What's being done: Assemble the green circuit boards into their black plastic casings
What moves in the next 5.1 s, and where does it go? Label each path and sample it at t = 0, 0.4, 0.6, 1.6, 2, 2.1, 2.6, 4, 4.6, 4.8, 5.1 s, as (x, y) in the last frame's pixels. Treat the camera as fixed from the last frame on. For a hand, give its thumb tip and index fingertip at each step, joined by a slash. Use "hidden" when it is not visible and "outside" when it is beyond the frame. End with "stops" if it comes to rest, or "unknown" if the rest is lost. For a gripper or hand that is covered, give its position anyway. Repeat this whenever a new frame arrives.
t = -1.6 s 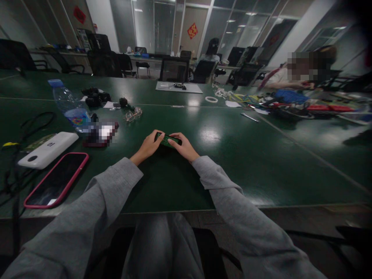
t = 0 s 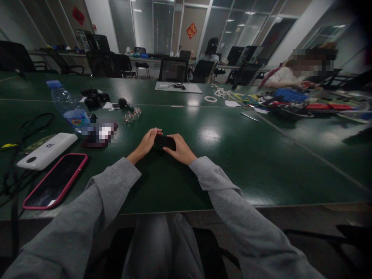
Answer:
left hand: (156, 128)/(161, 131) (160, 132)/(162, 131) (163, 138)/(161, 130) (160, 140)/(157, 128) (158, 135)/(157, 129) (157, 134)/(157, 129) (157, 130)/(159, 128) (165, 139)/(164, 130) (164, 146)/(162, 129) stops
right hand: (164, 149)/(166, 137) (170, 146)/(169, 136) (166, 149)/(169, 136) (178, 131)/(175, 132) (176, 132)/(175, 134) (175, 133)/(173, 136) (178, 131)/(178, 130) (170, 138)/(172, 129) (177, 132)/(176, 131) (180, 131)/(187, 120) (167, 141)/(170, 129)

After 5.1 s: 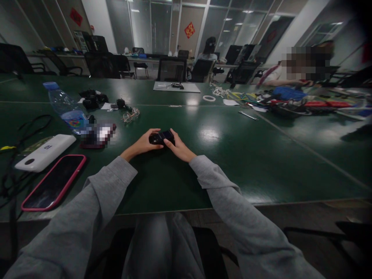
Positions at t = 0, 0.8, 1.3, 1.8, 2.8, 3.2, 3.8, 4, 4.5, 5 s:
black plastic casing: (162, 138) (188, 113) (190, 126) (179, 136) (178, 142) (184, 143) (182, 141) (181, 142) (180, 143) (175, 139)
green circuit board with small screen: hidden (163, 140) (163, 139) (158, 134) (158, 134) (159, 133) (164, 140) (165, 140) (165, 140) (160, 137)
left hand: (161, 148)/(161, 130) (149, 122)/(141, 105) (157, 143)/(157, 128) (155, 135)/(152, 128) (155, 136)/(155, 132) (155, 136)/(154, 133) (160, 144)/(159, 144) (160, 145)/(158, 146) (158, 140)/(157, 139) (162, 144)/(159, 132)
right hand: (165, 140)/(168, 129) (189, 122)/(203, 109) (190, 127)/(202, 119) (186, 127)/(187, 127) (186, 136)/(179, 129) (184, 129)/(184, 126) (179, 134)/(179, 127) (178, 133)/(178, 128) (180, 130)/(181, 128) (172, 143)/(171, 132)

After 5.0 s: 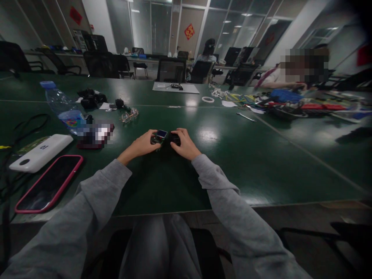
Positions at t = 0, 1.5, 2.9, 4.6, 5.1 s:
green circuit board with small screen: (159, 138) (149, 134) (147, 134) (185, 135) (219, 146)
left hand: (161, 145)/(158, 132) (154, 137)/(147, 129) (148, 132)/(144, 130) (155, 128)/(165, 128) (155, 133)/(160, 132)
right hand: (171, 144)/(170, 133) (173, 136)/(178, 131) (178, 133)/(176, 130) (185, 138)/(189, 132) unknown

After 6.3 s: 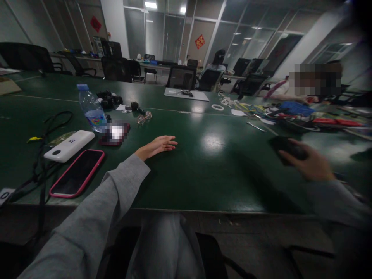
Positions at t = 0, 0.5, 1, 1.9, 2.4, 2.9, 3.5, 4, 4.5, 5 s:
black plastic casing: (288, 150) hidden hidden (172, 145) (185, 139) (186, 135) (182, 137) (179, 136) stops
green circuit board with small screen: (341, 177) (341, 177) hidden hidden (187, 137) (189, 136) (187, 138) stops
left hand: (172, 137)/(175, 138) (172, 138)/(175, 138) (172, 139)/(175, 138) (168, 135)/(169, 139) (164, 123)/(169, 123) (173, 133)/(176, 135) (177, 142)/(179, 142) (174, 139)/(175, 137) stops

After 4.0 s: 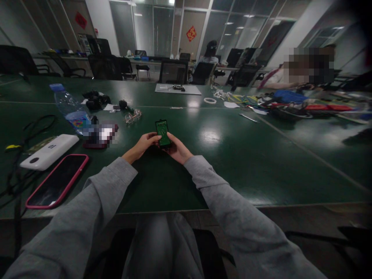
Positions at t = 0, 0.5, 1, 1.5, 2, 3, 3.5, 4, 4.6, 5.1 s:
black plastic casing: (163, 133) (163, 135) (163, 134) (163, 133) (170, 129) (165, 132) (163, 131) (168, 135) stops
left hand: (161, 136)/(163, 134) (162, 138)/(162, 136) (161, 138)/(161, 135) (161, 138)/(161, 134) (162, 138)/(158, 128) (168, 135)/(165, 133) (165, 135)/(163, 133) (167, 141)/(166, 136) stops
right hand: (167, 133)/(164, 133) (164, 139)/(165, 134) (162, 140)/(164, 134) (161, 144)/(163, 135) (165, 137)/(172, 128) (166, 144)/(171, 125) (166, 142)/(167, 125) (166, 136)/(168, 132) stops

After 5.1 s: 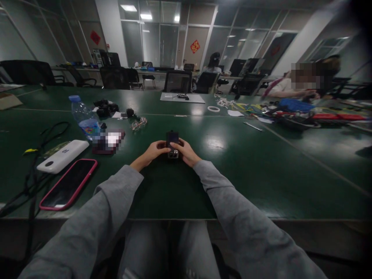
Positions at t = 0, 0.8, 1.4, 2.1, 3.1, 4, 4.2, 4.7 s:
left hand: (171, 150)/(170, 144) (172, 151)/(171, 144) (171, 152)/(170, 144) (171, 152)/(170, 145) (169, 148)/(168, 141) (168, 148)/(166, 144) (168, 147)/(166, 143) (168, 143)/(167, 141)

